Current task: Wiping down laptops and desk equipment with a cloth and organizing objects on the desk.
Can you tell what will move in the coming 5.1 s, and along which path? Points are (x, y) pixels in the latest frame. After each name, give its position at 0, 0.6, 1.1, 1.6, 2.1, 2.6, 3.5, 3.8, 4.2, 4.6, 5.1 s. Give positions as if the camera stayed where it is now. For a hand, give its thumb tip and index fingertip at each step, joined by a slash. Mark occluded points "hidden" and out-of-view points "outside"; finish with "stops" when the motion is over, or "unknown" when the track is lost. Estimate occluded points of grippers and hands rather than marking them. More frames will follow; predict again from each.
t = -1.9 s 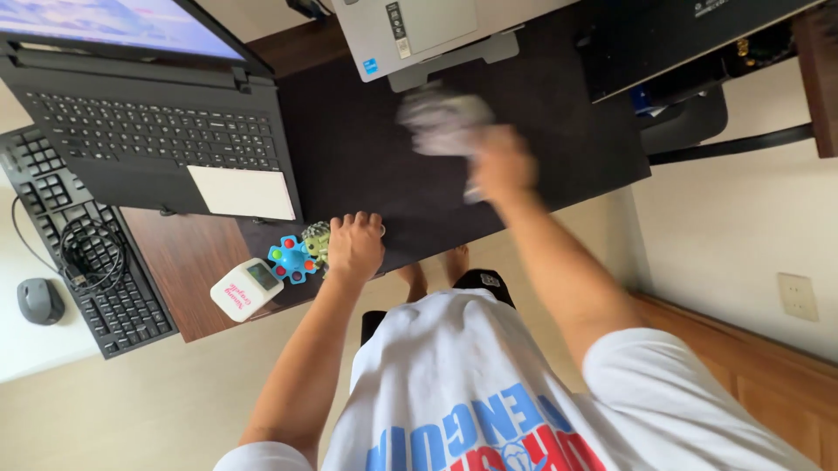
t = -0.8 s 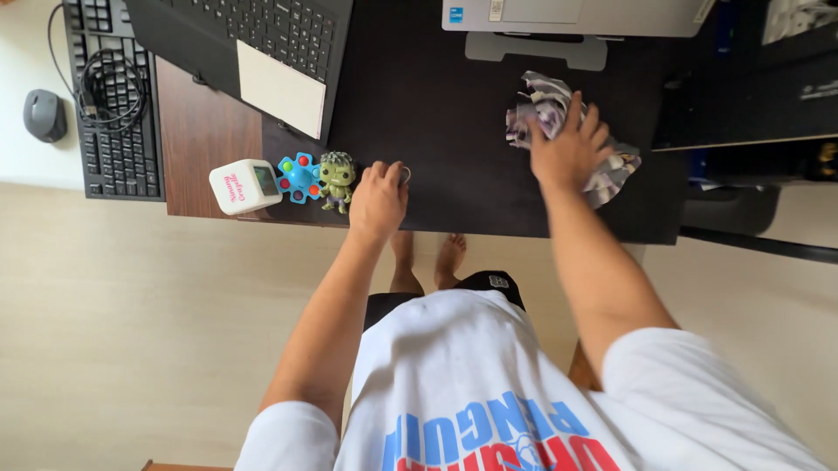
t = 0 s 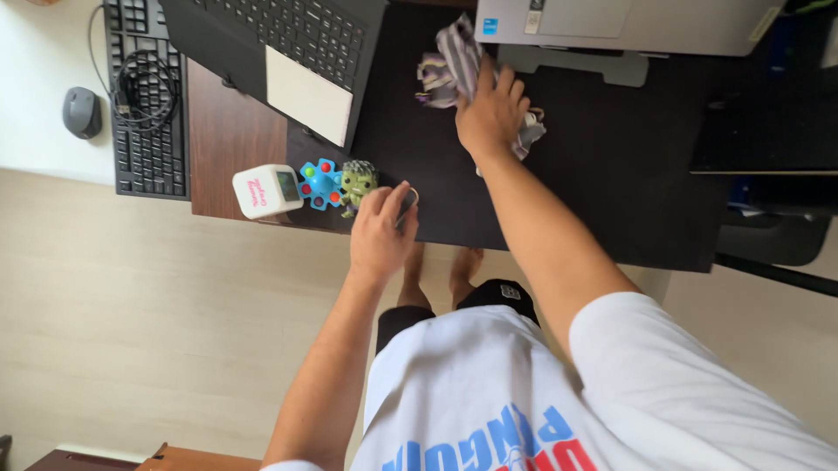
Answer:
striped grey and purple cloth: (471, 85) (506, 261) (531, 154) (538, 186) (604, 164) (513, 185) (540, 194) (566, 116) (615, 118) (540, 231) (464, 185)
small grey metal gadget with ring: (407, 201) (412, 200) (419, 193) (426, 186) (432, 190) (430, 180) (429, 189) (439, 187) (439, 194) (463, 193) (491, 175)
left hand: (411, 208)/(406, 183) (413, 209)/(411, 180) (417, 204)/(420, 177) (425, 198)/(423, 176) (430, 204)/(430, 178) (431, 190)/(431, 164) (431, 197)/(428, 171) (443, 194)/(441, 169) (444, 200)/(437, 172) (462, 205)/(460, 177) (446, 211)/(441, 197)
right hand: (455, 97)/(483, 52) (518, 246)/(485, 235) (497, 148)/(508, 112) (519, 203)/(545, 180) (598, 201)/(608, 189) (484, 209)/(494, 193) (581, 209)/(595, 168) (542, 137)/(561, 119) (593, 138)/(616, 115) (558, 245)/(543, 229) (474, 233)/(466, 198)

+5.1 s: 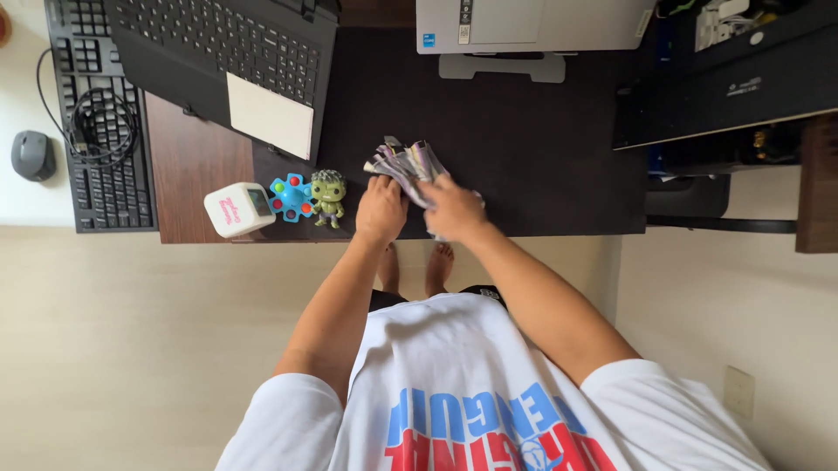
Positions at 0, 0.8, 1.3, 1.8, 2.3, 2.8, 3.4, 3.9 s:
striped grey and purple cloth: (419, 174) (498, 181) (498, 181) (498, 181) (498, 181) (498, 181) (511, 178) (491, 152)
small grey metal gadget with ring: (439, 159) (479, 120) hidden hidden hidden hidden hidden hidden
blue pop-it fidget spinner: (291, 198) (291, 198) (291, 198) (291, 198) (291, 198) (296, 196) (332, 185) hidden
left hand: (405, 198)/(400, 186) (461, 133)/(461, 115) (473, 107)/(446, 73) (467, 112)/(441, 81) (381, 147)/(358, 123) (300, 220)/(274, 197) (334, 203)/(308, 187) (476, 163)/(488, 163)
right hand: (431, 212)/(421, 183) (487, 139)/(497, 98) (506, 66)/(505, 53) (493, 54)/(494, 40) (465, 107)/(467, 84) (363, 203)/(356, 187) (511, 179)/(527, 161) (509, 178)/(504, 156)

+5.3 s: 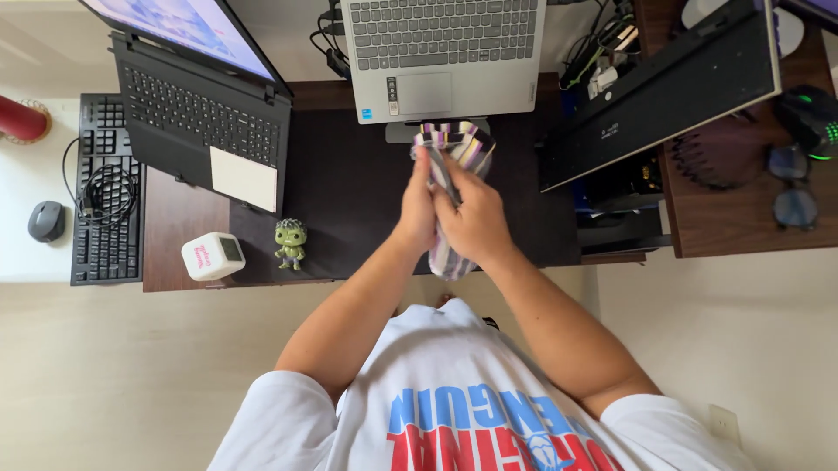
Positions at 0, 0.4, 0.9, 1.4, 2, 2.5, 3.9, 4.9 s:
striped grey and purple cloth: (456, 190) (497, 229) (492, 217) (452, 213) (424, 167) (470, 178) (442, 202) (442, 202)
blue pop-it fidget spinner: hidden (421, 155) (418, 158) (408, 161) (396, 164) (347, 183) (411, 136) (405, 129)
left hand: (417, 153)/(453, 152) (403, 143)/(422, 139) (396, 141)/(422, 141) (403, 151)/(440, 159) (391, 148)/(411, 143) (323, 174)/(336, 167) (403, 135)/(397, 120) (386, 145)/(396, 120)
right hand: (439, 191)/(442, 155) (493, 202)/(482, 190) (504, 184)/(490, 179) (430, 184)/(431, 161) (442, 176)/(443, 153) (442, 202)/(439, 183) (417, 143)/(420, 134) (423, 151)/(431, 151)

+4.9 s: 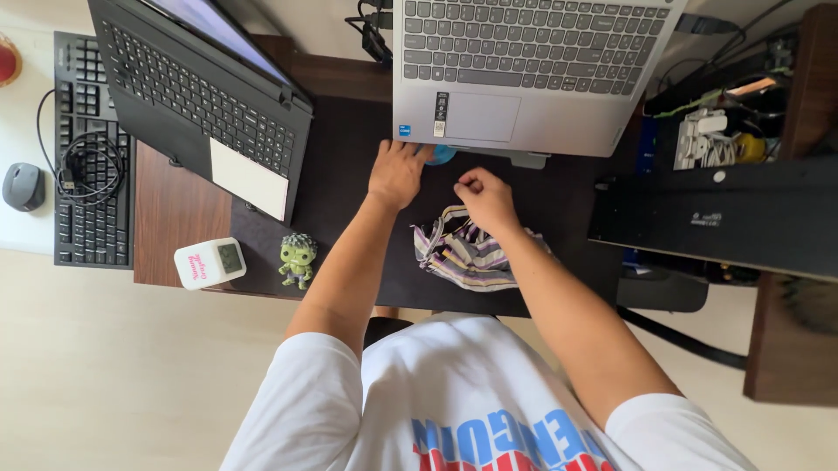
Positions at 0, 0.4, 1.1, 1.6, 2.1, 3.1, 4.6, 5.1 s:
striped grey and purple cloth: (474, 253) (470, 263) (367, 214) (368, 143) (421, 280) (478, 267) (455, 236) (502, 270)
green Hulk figurine: (297, 258) (297, 258) (300, 254) (283, 270) (291, 273) (412, 276) (434, 313) (430, 302)
left hand: (413, 170)/(429, 141) (369, 244)/(359, 211) (303, 277)/(263, 249) (283, 289)/(265, 267) (297, 294)/(284, 269) (389, 266)/(419, 259) (437, 311)/(451, 306) (438, 355)/(431, 300)
right hand: (457, 186)/(466, 185) (444, 297)/(441, 255) (355, 218)/(351, 207) (333, 182)/(347, 141) (422, 299)/(396, 271) (470, 310)/(457, 294) (442, 347)/(454, 321) (521, 324)/(498, 304)

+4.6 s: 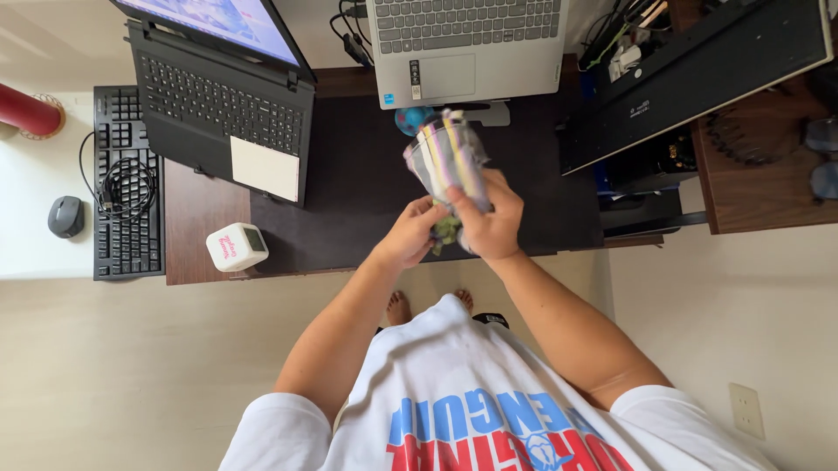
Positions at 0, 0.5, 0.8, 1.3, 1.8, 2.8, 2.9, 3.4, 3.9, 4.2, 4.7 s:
striped grey and purple cloth: (450, 162) (496, 190) (440, 171) (437, 177) (455, 230) (472, 223) stops
green Hulk figurine: (445, 228) (438, 200) (438, 211) (423, 194) (408, 177) (429, 182) (447, 176) (472, 130) (462, 116) stops
left hand: (446, 204)/(457, 205) (452, 214)/(439, 181) (454, 226)/(442, 187) (418, 192)/(416, 175) (400, 176)/(416, 172) (427, 185)/(426, 164) (449, 183)/(444, 158) (449, 212)/(435, 173) stops
right hand: (453, 190)/(459, 177) (509, 162)/(490, 161) (442, 180)/(447, 167) (443, 221)/(446, 211) (426, 188)/(416, 189) (440, 213)/(439, 198) (453, 199)/(452, 194) (477, 135)/(476, 132) (466, 122)/(466, 119) stops

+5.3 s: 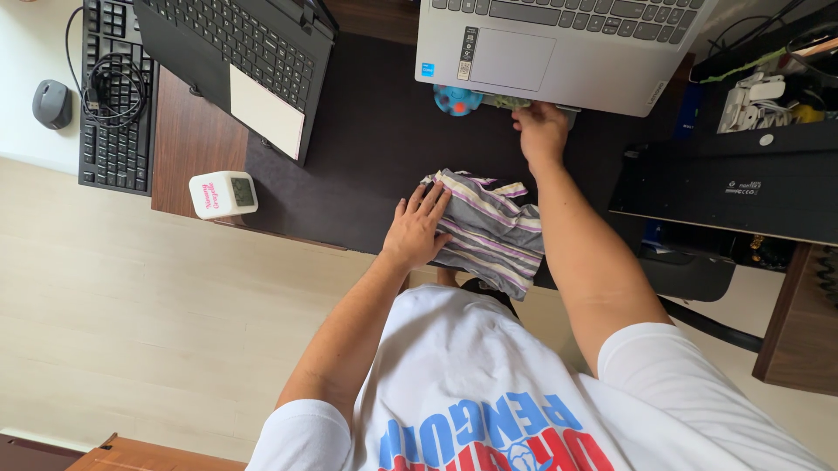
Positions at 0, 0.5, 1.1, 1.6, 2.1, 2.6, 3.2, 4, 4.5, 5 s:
striped grey and purple cloth: (484, 230) (484, 228) (486, 183) (386, 218) (438, 168) (432, 173) (276, 117) (311, 192) (332, 162) (608, 219)
green Hulk figurine: (511, 102) (516, 82) stops
white cube clock with pink lettering: (223, 194) (223, 194) (223, 194) (237, 187) (242, 186) (241, 193) (199, 186) (194, 178) (250, 179) (347, 199)
left hand: (449, 238)/(447, 189) (438, 226)/(429, 190) (264, 219)/(186, 198) (251, 223)/(164, 200) (247, 211)/(187, 190) (242, 214)/(177, 193) (181, 209)/(114, 180) (169, 202)/(103, 164) (231, 210)/(179, 158) (345, 235)/(309, 177)
right hand: (520, 109)/(521, 102) (449, 243)/(465, 198) (428, 197)/(459, 163) (372, 237)/(366, 222) (386, 221)/(398, 200) (386, 223)/(380, 190) (201, 166)/(181, 126) (226, 221)/(212, 217) (283, 198)/(264, 183) (536, 226)/(549, 210)

